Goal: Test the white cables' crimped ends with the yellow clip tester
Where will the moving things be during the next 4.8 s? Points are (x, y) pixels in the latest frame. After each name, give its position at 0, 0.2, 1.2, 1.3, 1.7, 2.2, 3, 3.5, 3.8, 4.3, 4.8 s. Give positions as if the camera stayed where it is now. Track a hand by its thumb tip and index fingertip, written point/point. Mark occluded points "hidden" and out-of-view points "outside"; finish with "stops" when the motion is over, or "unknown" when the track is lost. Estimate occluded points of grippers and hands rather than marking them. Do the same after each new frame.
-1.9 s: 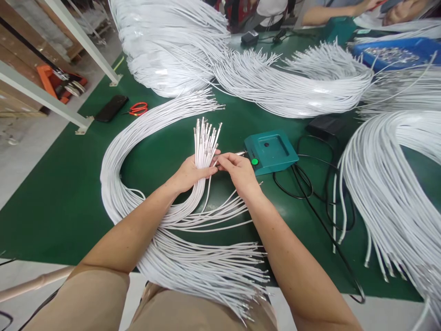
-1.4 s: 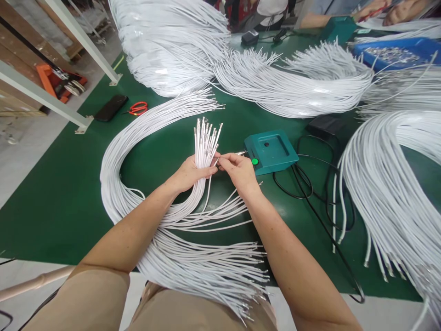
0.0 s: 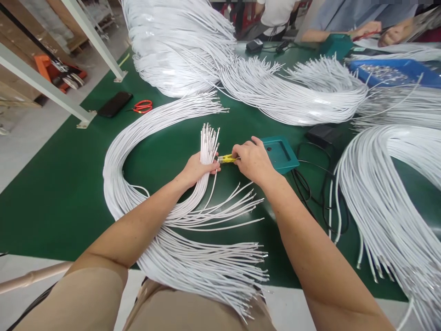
left hand: (222, 165)/(217, 155) (221, 164)/(216, 154) (218, 165)/(214, 153) (217, 164)/(214, 153) (218, 164)/(216, 158) (225, 168)/(222, 163) (228, 174)/(219, 166) (227, 169)/(224, 154) (225, 168)/(224, 156) (222, 164)/(218, 155) (220, 166)/(218, 156)
right hand: (239, 158)/(235, 158) (240, 157)/(235, 160) (236, 156)/(234, 149) (217, 175)/(216, 174) (210, 193)/(214, 198) (229, 157)/(230, 161) (231, 153)/(228, 165) (228, 159)/(226, 164) (230, 161)/(226, 165) (238, 155)/(234, 153) (237, 157)/(235, 156)

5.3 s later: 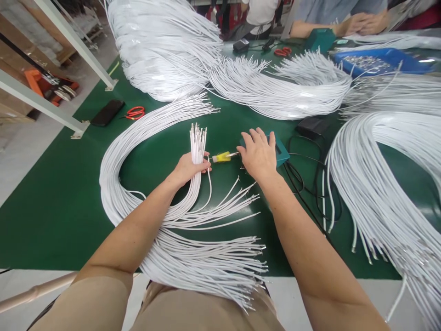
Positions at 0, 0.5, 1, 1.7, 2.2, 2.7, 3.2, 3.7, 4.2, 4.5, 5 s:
bundle of white cables: (197, 164) (197, 167) (206, 174) (199, 176) (199, 171) (201, 168) stops
single white cable: hidden hidden (228, 153) (214, 150) (213, 150) (213, 150) (207, 158) (211, 182) (210, 184) (212, 186) (213, 187)
left hand: (212, 164)/(209, 155) (214, 168)/(211, 152) (221, 177)/(221, 171) (212, 168)/(212, 164) (213, 170)/(211, 165) (213, 171)/(212, 165) (214, 171)/(212, 168) (215, 165)/(212, 162) stops

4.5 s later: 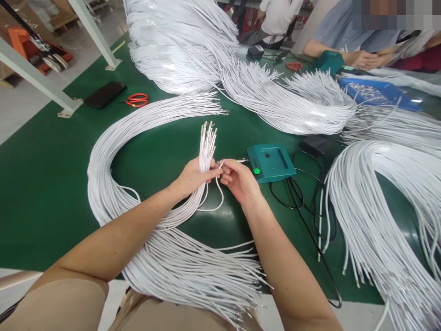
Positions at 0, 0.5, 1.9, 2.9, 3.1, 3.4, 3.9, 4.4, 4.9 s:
single white cable: (222, 197) (224, 199) (219, 198) (212, 171) (204, 214) (231, 229) stops
single white cable: hidden hidden hidden hidden hidden (210, 183) (216, 193) (222, 199) (223, 202)
left hand: (222, 172)/(215, 167) (222, 174)/(216, 168) (218, 170)/(216, 158) (215, 167)/(211, 151) (214, 167)/(211, 154) (213, 172)/(213, 159) (219, 170)/(212, 161) (225, 174)/(217, 166) (229, 177)/(220, 168)
right hand: (226, 158)/(225, 166) (229, 157)/(222, 164) (236, 163)/(232, 164) (205, 191)/(205, 193) (204, 197)/(207, 201) (210, 182)/(213, 189) (221, 170)/(221, 176) (225, 164)/(224, 168) (232, 157)/(226, 169)

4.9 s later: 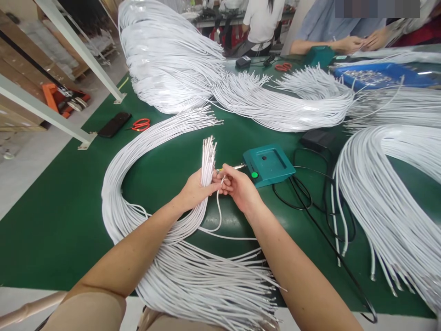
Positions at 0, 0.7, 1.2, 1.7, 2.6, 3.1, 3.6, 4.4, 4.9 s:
bundle of white cables: (206, 182) (205, 180) (200, 179) (203, 179) (197, 178) (201, 179) stops
single white cable: (220, 210) (220, 208) (216, 208) (217, 207) (212, 186) (227, 220) stops
left hand: (224, 184)/(216, 177) (220, 181)/(220, 170) (215, 179)/(213, 168) (216, 179)/(213, 170) (214, 179)/(210, 165) (215, 183)/(214, 164) (217, 182)/(213, 166) (217, 181)/(213, 165) (216, 181)/(216, 170)
right hand: (223, 165)/(220, 177) (222, 174)/(220, 181) (233, 169)/(231, 170) (233, 168)/(230, 170) (207, 214)/(208, 217) (216, 174)/(218, 177) (218, 174)/(222, 178) (219, 168)/(220, 176) (221, 175)/(219, 179)

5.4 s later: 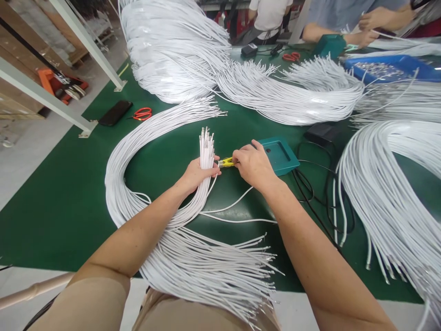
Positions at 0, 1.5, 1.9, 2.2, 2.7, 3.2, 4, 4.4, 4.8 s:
right hand: (240, 161)/(235, 163) (210, 194)/(213, 198) (222, 182)/(220, 184) (218, 182)/(210, 182) (228, 161)/(221, 164) (224, 168)/(224, 170) (236, 156)/(232, 158) (228, 154)/(222, 160) (237, 161)/(232, 162)

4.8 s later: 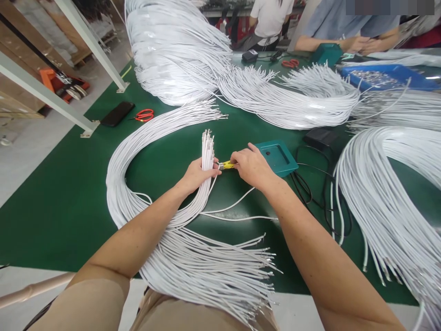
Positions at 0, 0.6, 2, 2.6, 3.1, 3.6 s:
bundle of white cables: (207, 169) (208, 170) (212, 179) (209, 185) (213, 188) (213, 188)
single white cable: (213, 186) (213, 185) (229, 199) (225, 220) (240, 230) (240, 230)
single white cable: hidden hidden hidden (218, 169) (221, 191) (218, 202)
left hand: (220, 172)/(217, 162) (219, 174)/(217, 164) (224, 181)/(222, 169) (221, 181)/(219, 168) (226, 186)/(222, 176) (230, 186)/(220, 175)
right hand: (237, 163)/(233, 164) (239, 161)/(234, 163) (236, 173)/(242, 182) (236, 208)/(233, 211) (232, 178)/(235, 182) (224, 171)/(228, 175)

